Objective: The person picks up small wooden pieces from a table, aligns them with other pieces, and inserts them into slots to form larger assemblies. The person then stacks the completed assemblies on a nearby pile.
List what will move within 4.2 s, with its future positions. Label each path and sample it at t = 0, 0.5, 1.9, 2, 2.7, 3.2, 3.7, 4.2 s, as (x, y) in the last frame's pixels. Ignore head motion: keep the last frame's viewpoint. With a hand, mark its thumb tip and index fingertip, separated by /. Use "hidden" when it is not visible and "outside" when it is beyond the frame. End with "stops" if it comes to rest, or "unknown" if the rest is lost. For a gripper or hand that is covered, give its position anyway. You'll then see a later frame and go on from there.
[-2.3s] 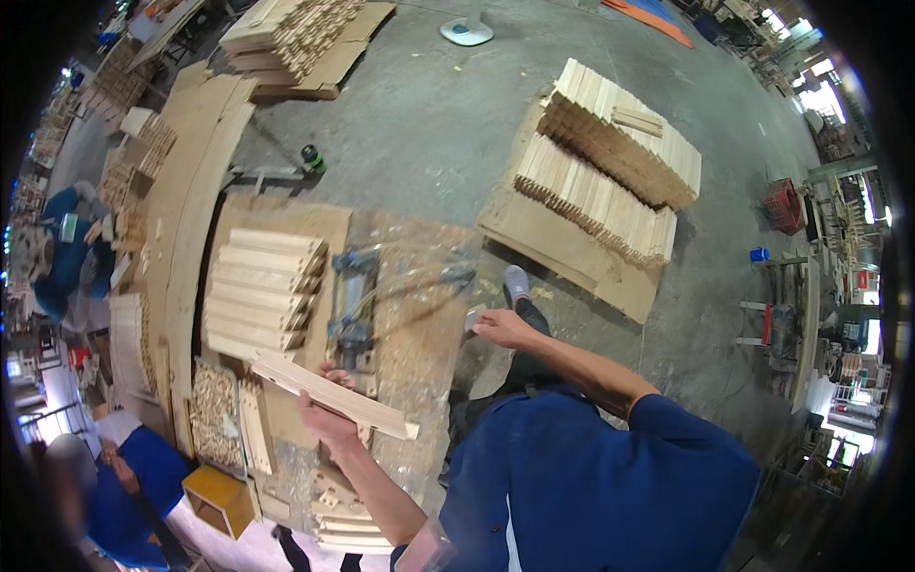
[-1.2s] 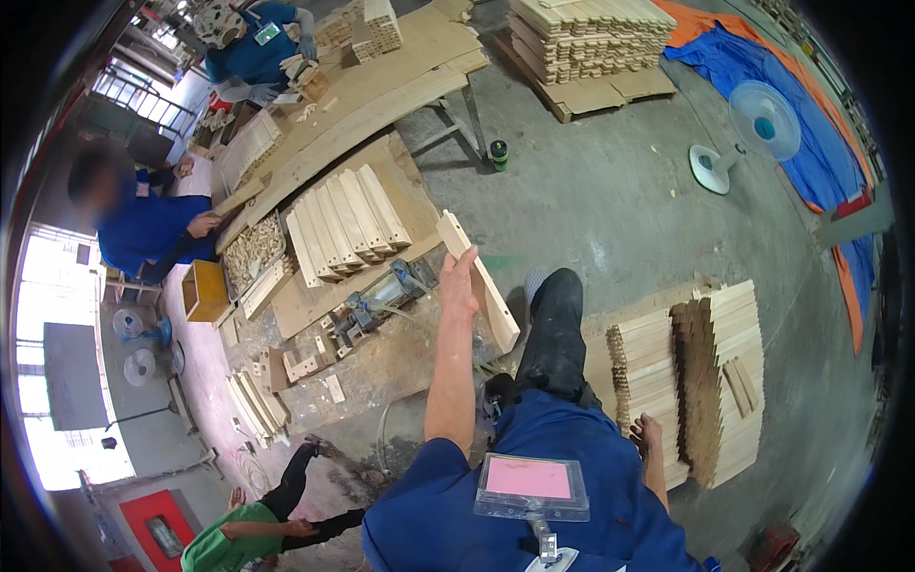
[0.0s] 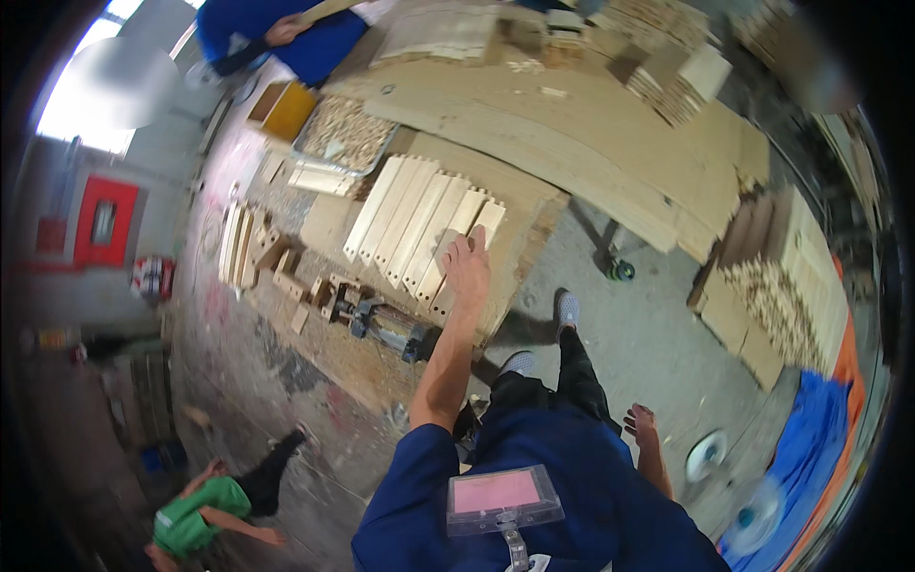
wide bundle of wooden slats: (446, 239) (446, 239) (459, 248) (461, 247) stops
left hand: (487, 248)/(483, 224) (440, 308)/(417, 310) (377, 283)/(393, 274) (381, 279)/(395, 275) (346, 260)/(358, 247) (347, 262)/(362, 248) (353, 259)/(361, 252) (481, 311)/(486, 306)
right hand: (635, 399)/(634, 398) (585, 227)/(584, 224) (443, 155)/(442, 176) (443, 155)/(442, 175) (413, 131)/(404, 156) (409, 133)/(412, 141) (424, 135)/(422, 149) (464, 151)/(470, 164)

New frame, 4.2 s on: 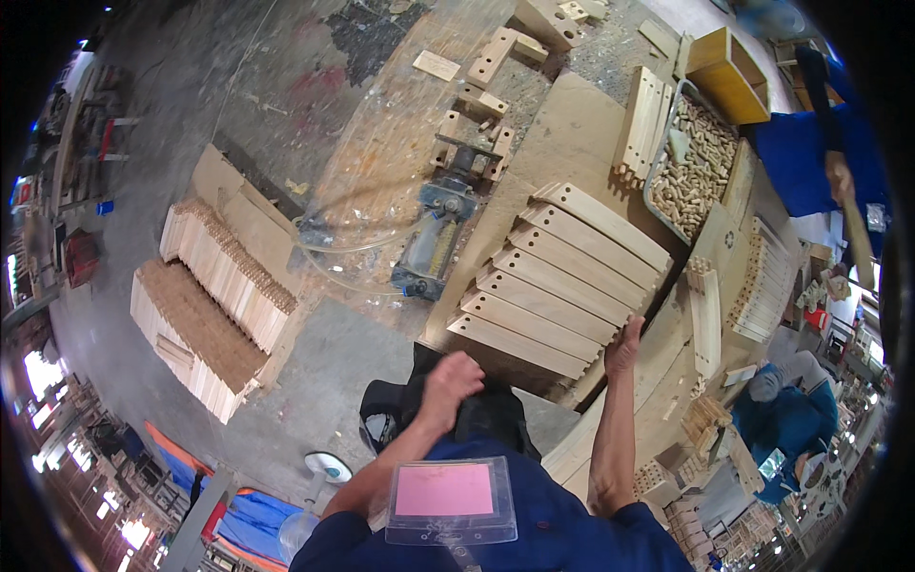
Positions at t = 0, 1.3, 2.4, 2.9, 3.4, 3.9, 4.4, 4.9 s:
wide bundle of wooden slats: (542, 307) (527, 305) (510, 336) (512, 355) (449, 402) (211, 366) (157, 318) (134, 275)
left hand: (467, 362)/(471, 351) (515, 335)/(505, 317) (502, 359)/(489, 335) (491, 367)/(477, 339) (429, 427)/(424, 388) (207, 392)/(211, 369) (145, 345)/(153, 334) (121, 300)/(129, 291)
right hand: (641, 316)/(623, 305) (603, 316)/(606, 300) (544, 328)/(543, 304) (542, 358)/(541, 331) (499, 413)/(514, 375) (196, 362)/(207, 326) (118, 317)/(131, 292) (105, 278)/(122, 258)

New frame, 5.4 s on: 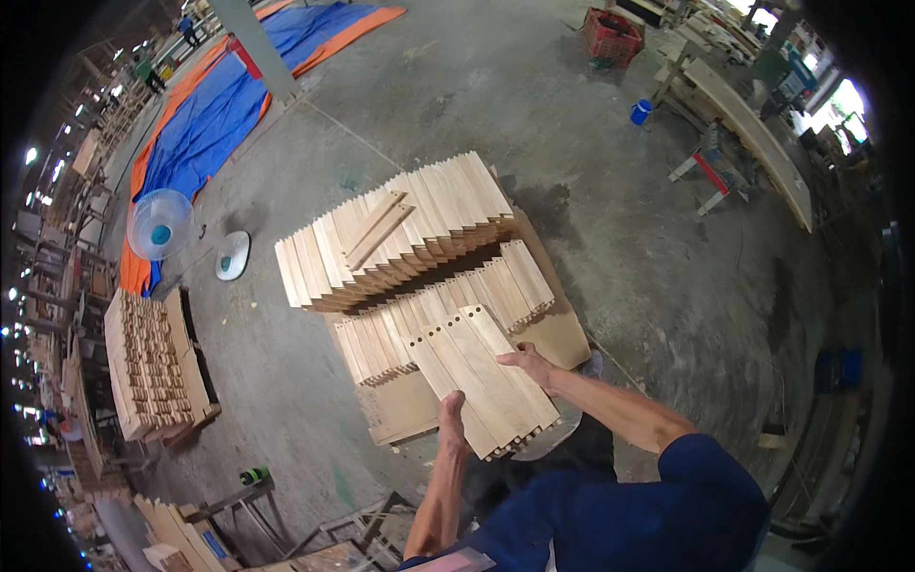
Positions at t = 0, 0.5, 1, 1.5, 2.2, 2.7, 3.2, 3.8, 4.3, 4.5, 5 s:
wide bundle of wooden slats: (482, 380) (481, 315) (473, 302) (480, 303) (479, 305) (491, 299) (487, 300) (495, 293) (495, 285) stops
left hand: (455, 391)/(468, 381) (473, 315)/(484, 310) (458, 298)/(461, 299) (467, 293)/(465, 305) (464, 294)/(456, 306) (478, 287)/(471, 298) (457, 270)/(450, 273) (479, 268)/(458, 269) (524, 273)/(512, 260) (526, 271)/(509, 255) (460, 463)/(439, 462)
right hand: (499, 357)/(514, 348) (500, 294)/(516, 288) (488, 279)/(493, 282) (497, 280)/(507, 291) (526, 263)/(536, 259) (525, 267)/(530, 259) (538, 258)/(535, 265) (526, 272)/(531, 261) (524, 273)/(529, 256) (528, 270)/(535, 247) (544, 370)/(549, 357)

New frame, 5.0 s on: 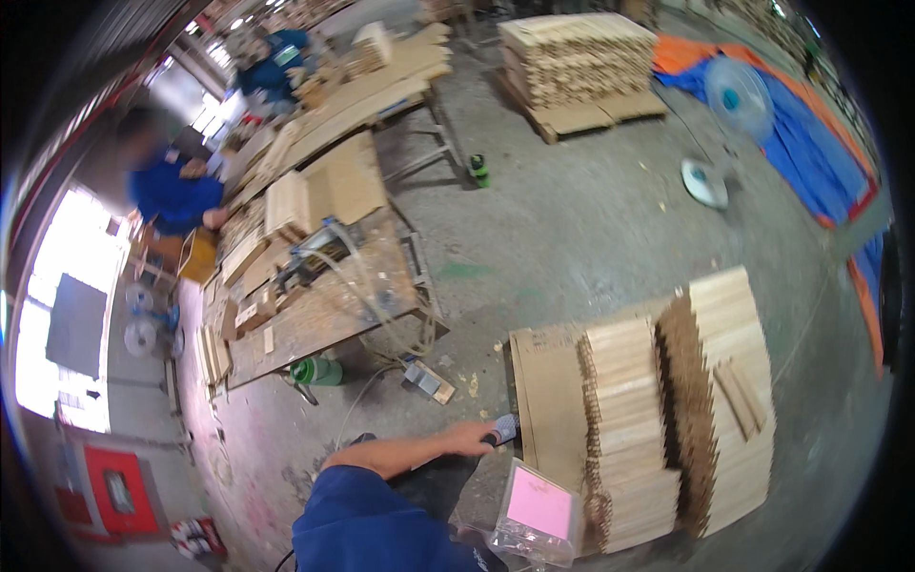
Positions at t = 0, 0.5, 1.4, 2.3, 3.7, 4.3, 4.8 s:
narrow bundle of wooden slats: (287, 204) (287, 204) (296, 195) (312, 196) (313, 203) (269, 181) (361, 283)
left hand: (495, 450)/(498, 421) (346, 396)/(350, 402) (279, 211)/(292, 218) (314, 198)/(325, 200) (304, 193)/(319, 200) (249, 181)/(269, 185) (317, 277)/(365, 281)
right hand: (552, 536)/(558, 538) (578, 455)/(595, 447) (300, 198)/(333, 190) (318, 190)/(336, 189) (318, 202)/(328, 209) (262, 181)/(291, 180) (345, 303)/(405, 296)

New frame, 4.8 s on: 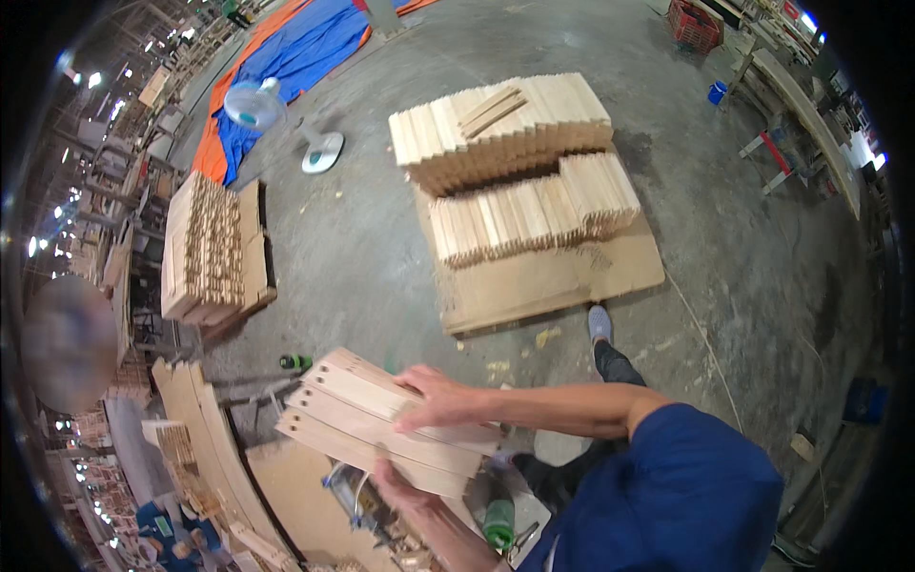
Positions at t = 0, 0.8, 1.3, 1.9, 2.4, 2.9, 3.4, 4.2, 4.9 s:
narrow bundle of wooden slats: (386, 425) (550, 205) (550, 194) (551, 196) stops
left hand: (378, 464)/(387, 429) (541, 204)/(547, 201) (537, 192)/(541, 190) (543, 191)/(543, 194) (542, 195)/(529, 193) (540, 193)/(530, 194) (544, 189)/(529, 189) (565, 195)/(554, 182) (561, 196)/(541, 183)
right hand: (402, 430)/(399, 386) (555, 200)/(565, 194) (548, 190)/(564, 188) (560, 186)/(565, 187) (613, 175)/(633, 170) (611, 179)/(619, 179) (616, 175)/(629, 165) (599, 184)/(607, 172) (597, 188)/(607, 175)

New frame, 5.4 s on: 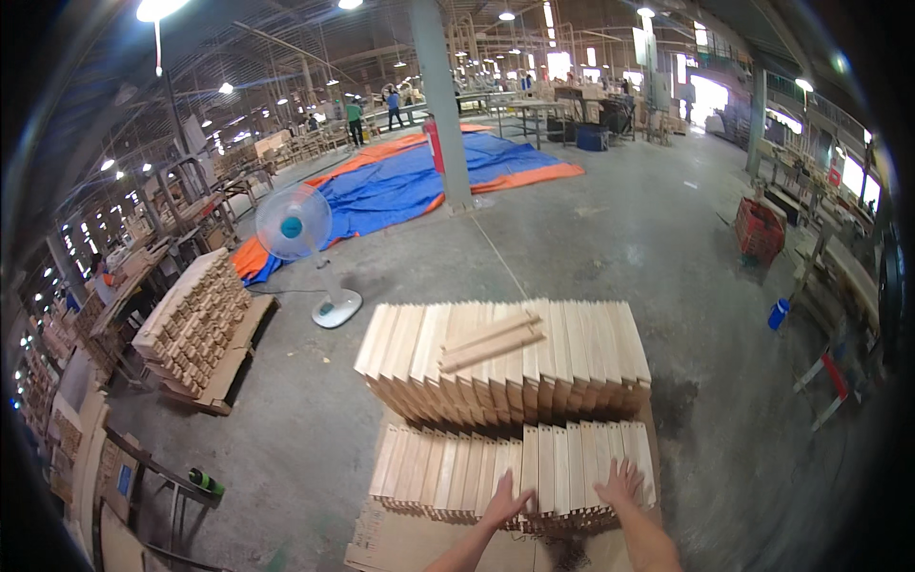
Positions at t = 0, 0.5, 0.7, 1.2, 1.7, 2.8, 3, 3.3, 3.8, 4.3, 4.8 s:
left hand: (532, 486)/(504, 464) outside unknown
right hand: (590, 484)/(615, 457) outside outside unknown

